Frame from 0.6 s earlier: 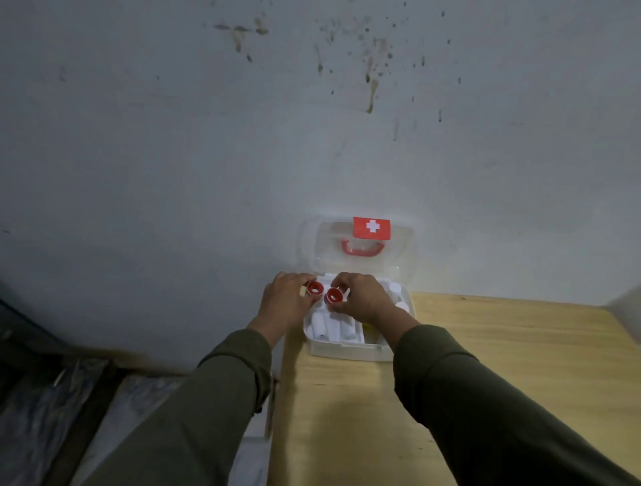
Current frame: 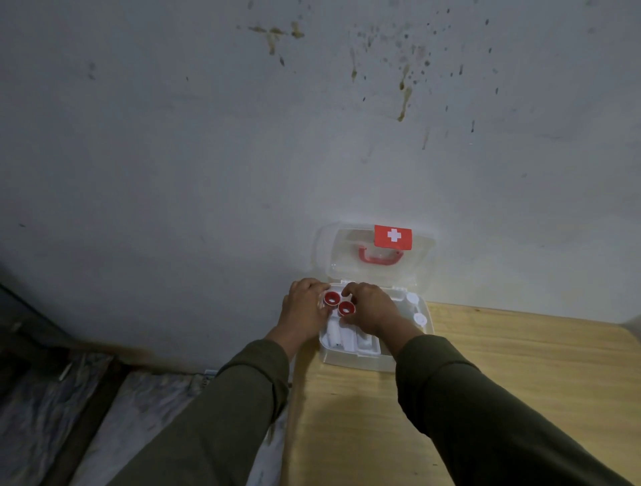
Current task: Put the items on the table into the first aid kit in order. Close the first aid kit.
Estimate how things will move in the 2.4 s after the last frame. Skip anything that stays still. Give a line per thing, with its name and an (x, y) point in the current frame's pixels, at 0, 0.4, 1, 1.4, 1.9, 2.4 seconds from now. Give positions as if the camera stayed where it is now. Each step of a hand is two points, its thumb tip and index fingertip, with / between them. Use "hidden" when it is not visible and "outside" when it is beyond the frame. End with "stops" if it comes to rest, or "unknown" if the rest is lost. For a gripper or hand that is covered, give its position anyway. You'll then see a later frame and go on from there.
clear first aid kit lid with red handle and latch: (376, 258) (376, 258) (377, 261) (383, 310) (374, 319) (372, 305)
left hand: (334, 301)/(327, 283) (339, 250)/(332, 224) (357, 252)/(350, 240) (359, 317)/(352, 304) (375, 366)/(354, 319) (378, 343)/(361, 289)
right hand: (338, 316)/(342, 295) (360, 293)/(368, 247) (376, 281)/(398, 242) (383, 364)/(391, 321) (390, 367)/(399, 330) (368, 342)/(386, 293)

